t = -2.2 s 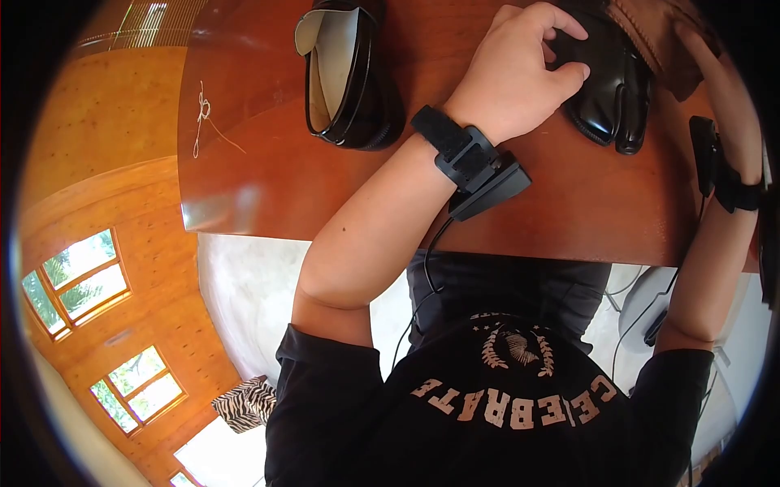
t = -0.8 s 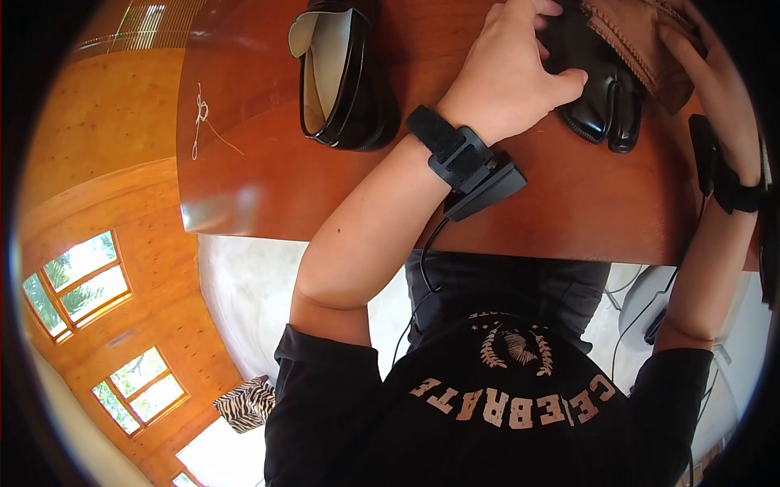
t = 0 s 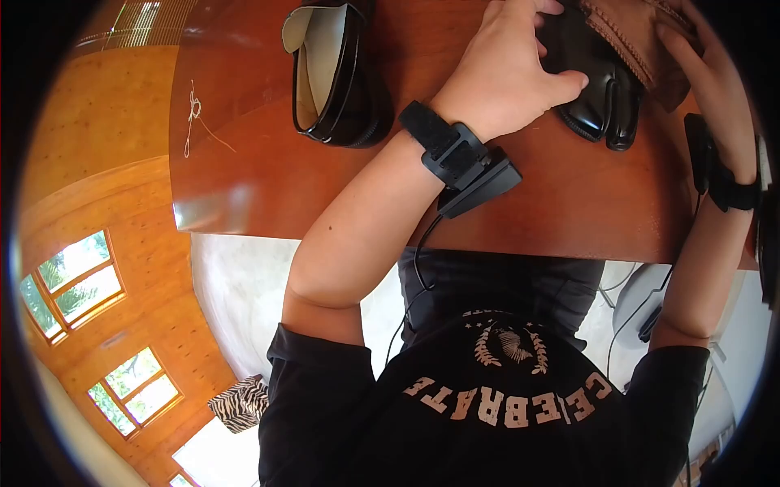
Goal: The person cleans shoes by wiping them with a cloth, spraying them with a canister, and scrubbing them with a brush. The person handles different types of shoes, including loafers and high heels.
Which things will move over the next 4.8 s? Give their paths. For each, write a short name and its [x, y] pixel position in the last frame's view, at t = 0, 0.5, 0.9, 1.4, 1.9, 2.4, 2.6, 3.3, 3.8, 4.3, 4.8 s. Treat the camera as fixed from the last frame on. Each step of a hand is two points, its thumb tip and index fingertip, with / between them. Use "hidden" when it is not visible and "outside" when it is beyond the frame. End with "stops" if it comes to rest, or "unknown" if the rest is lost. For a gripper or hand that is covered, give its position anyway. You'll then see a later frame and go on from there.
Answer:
black split-toe loafer: [594, 67] [595, 65] [594, 66] [595, 64] [594, 65] [595, 65] [594, 63] [594, 66] [594, 66] [592, 71] [589, 30]
brown cloth: [637, 41] [638, 41] [637, 40] [637, 42] [636, 42] [636, 42] [635, 43] [637, 42] [637, 42] [631, 45] [626, 87]
left hand: [577, 77]/[548, 9] [562, 66]/[540, 9] [564, 67]/[548, 10] [579, 67]/[550, 8] [541, 54]/[544, 10] [559, 63]/[543, 7] [582, 71]/[549, 10] [564, 60]/[549, 11] [570, 66]/[552, 10] [564, 63]/[553, 10] [554, 58]/[545, 4]
right hand: [662, 35]/outside [659, 36]/outside [658, 34]/outside [662, 38]/[653, 9] [662, 34]/outside [668, 43]/[651, 3] [660, 37]/outside [661, 38]/[648, 2] [662, 36]/outside [657, 37]/[654, 9] [642, 74]/[634, 51]

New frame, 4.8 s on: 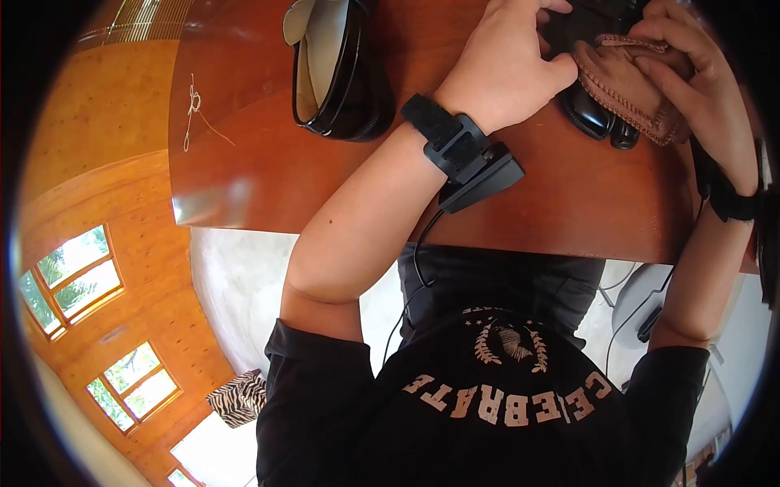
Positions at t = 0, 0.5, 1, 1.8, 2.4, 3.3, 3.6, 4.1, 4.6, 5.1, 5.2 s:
black split-toe loafer: [595, 27] [600, 57] [601, 64] [600, 68] [599, 70] [601, 72] [605, 40] [596, 40] [589, 6] [603, 21] [603, 25]
brown cloth: [631, 85] [652, 35] [637, 40] [635, 37] [636, 39] [630, 39] [669, 21] [638, 14] [641, 47] [652, 84] [649, 83]
left hand: [558, 55]/[550, 0] [576, 60]/[557, 7] [576, 60]/[555, 9] [577, 63]/[557, 13] [576, 65]/[557, 11] [575, 62]/[556, 6] [571, 60]/[561, 9] [578, 61]/[560, 8] [579, 66]/[557, 10] [574, 62]/[564, 9] [573, 63]/[563, 9]
right hand: [647, 73]/[639, 49] [654, 5]/outside [655, 16]/outside [656, 22]/[655, 8] [656, 24]/[662, 16] [651, 36]/[658, 4] unknown

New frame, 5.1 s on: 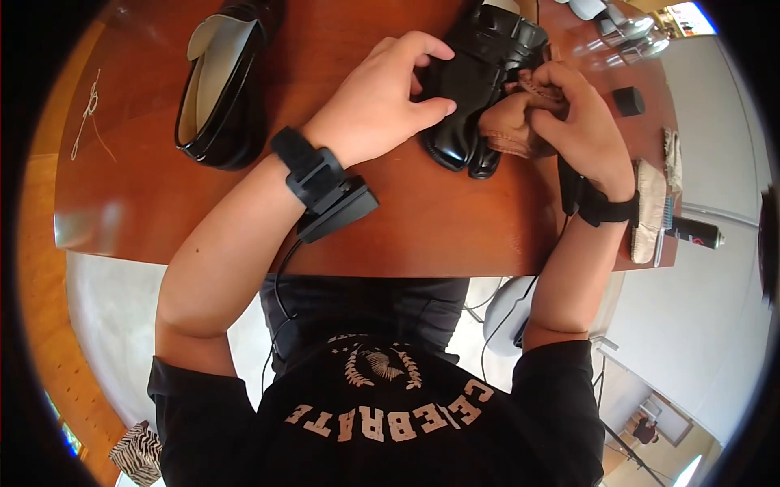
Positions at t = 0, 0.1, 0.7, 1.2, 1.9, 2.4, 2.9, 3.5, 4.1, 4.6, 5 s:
black split-toe loafer: [481, 67] [479, 71] [473, 73] [468, 75] [476, 85] [486, 50] [483, 49] [475, 52] [429, 112] [437, 106] [430, 99]
brown cloth: [517, 122] [514, 120] [506, 118] [519, 97] [528, 61] [503, 101] [499, 100] [509, 112] [491, 120] [524, 54] [497, 101]
right hand: [537, 111]/[534, 85] [531, 114]/[536, 89] [506, 110]/[531, 90] [523, 79]/[537, 77] [553, 55]/[565, 37] [524, 85]/[526, 66] [522, 83]/[528, 49] [527, 91]/[527, 29] [506, 101]/[500, 51] [562, 57]/[564, 40] [502, 145]/[510, 123]

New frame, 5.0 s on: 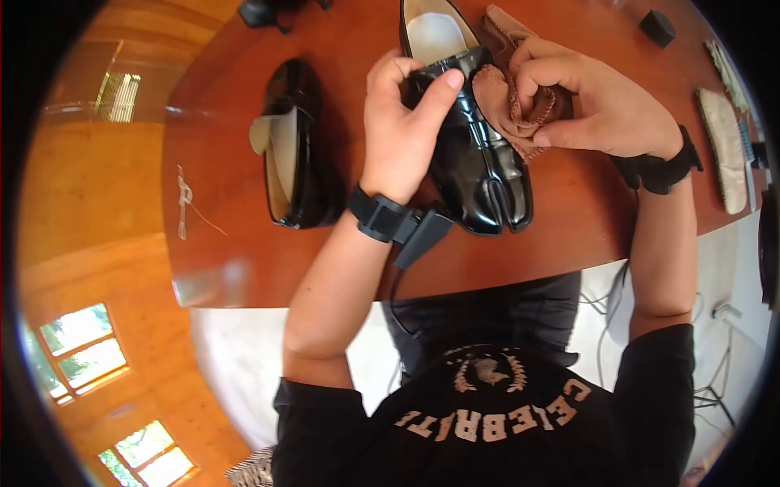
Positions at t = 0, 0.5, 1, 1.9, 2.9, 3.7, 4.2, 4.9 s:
black split-toe loafer: [463, 119] [461, 94] [454, 101] [457, 102] stops
brown cloth: [514, 100] [510, 136] [517, 147] [521, 146] [512, 139] [511, 139] [519, 154] [511, 142]
left hand: [453, 80]/[431, 75] [450, 80]/[421, 72] [442, 74]/[417, 67] stops
right hand: [536, 140]/[536, 115] [536, 162]/[524, 138] [534, 168]/[528, 146] [534, 165]/[528, 143] [535, 147]/[526, 128] [534, 145]/[526, 123] [541, 164]/[532, 143] [531, 148]/[525, 126]

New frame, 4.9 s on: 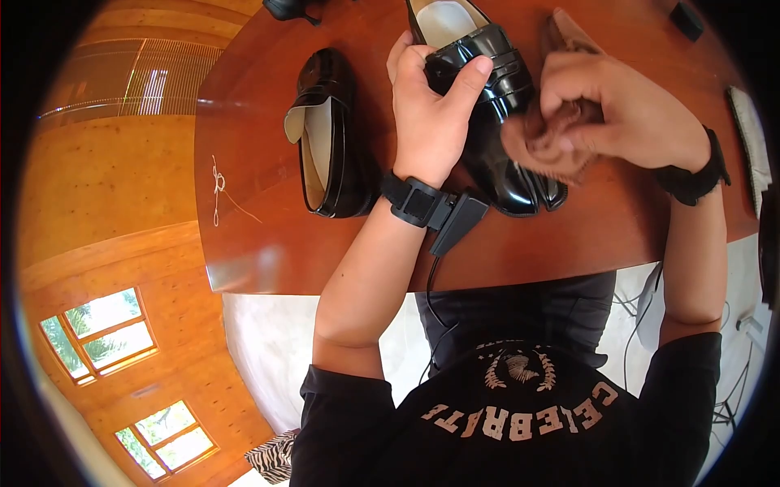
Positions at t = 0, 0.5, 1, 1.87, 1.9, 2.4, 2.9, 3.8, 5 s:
brown cloth: [551, 134] [544, 127] [553, 114] [570, 152] [569, 154] [556, 108] [549, 112] [553, 138] [557, 130]
right hand: [571, 141]/[565, 118] [568, 139]/[564, 113] [566, 124]/[562, 101] [588, 147]/[575, 128] [588, 152]/[576, 132] [579, 112]/[574, 94] [565, 114]/[563, 93] [572, 139]/[562, 119] [573, 134]/[569, 116]

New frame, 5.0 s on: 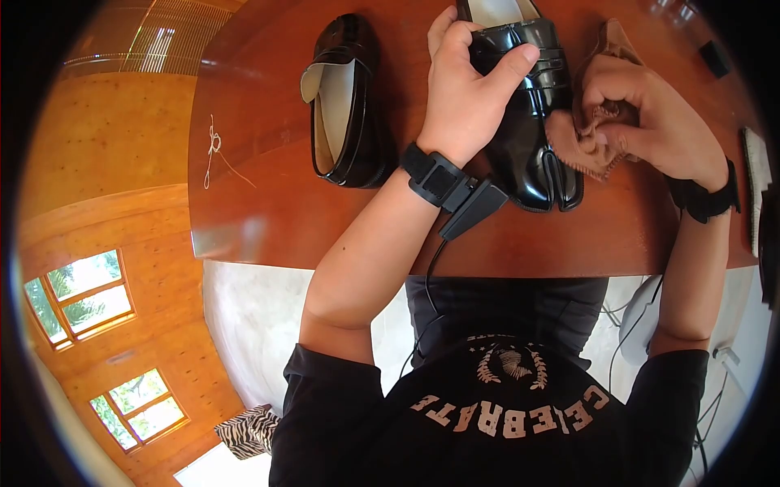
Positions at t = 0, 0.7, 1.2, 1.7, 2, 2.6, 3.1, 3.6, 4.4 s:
brown cloth: [587, 131] [588, 133] [583, 111] [581, 112] [581, 136] [580, 132] [580, 120] stops
right hand: [602, 138]/[601, 120] [604, 136]/[600, 120] [597, 116]/[594, 97] [597, 114]/[595, 95] [599, 136]/[596, 117] [597, 133]/[594, 114] [596, 122]/[595, 102] [593, 122]/[590, 100] [592, 118]/[590, 95]

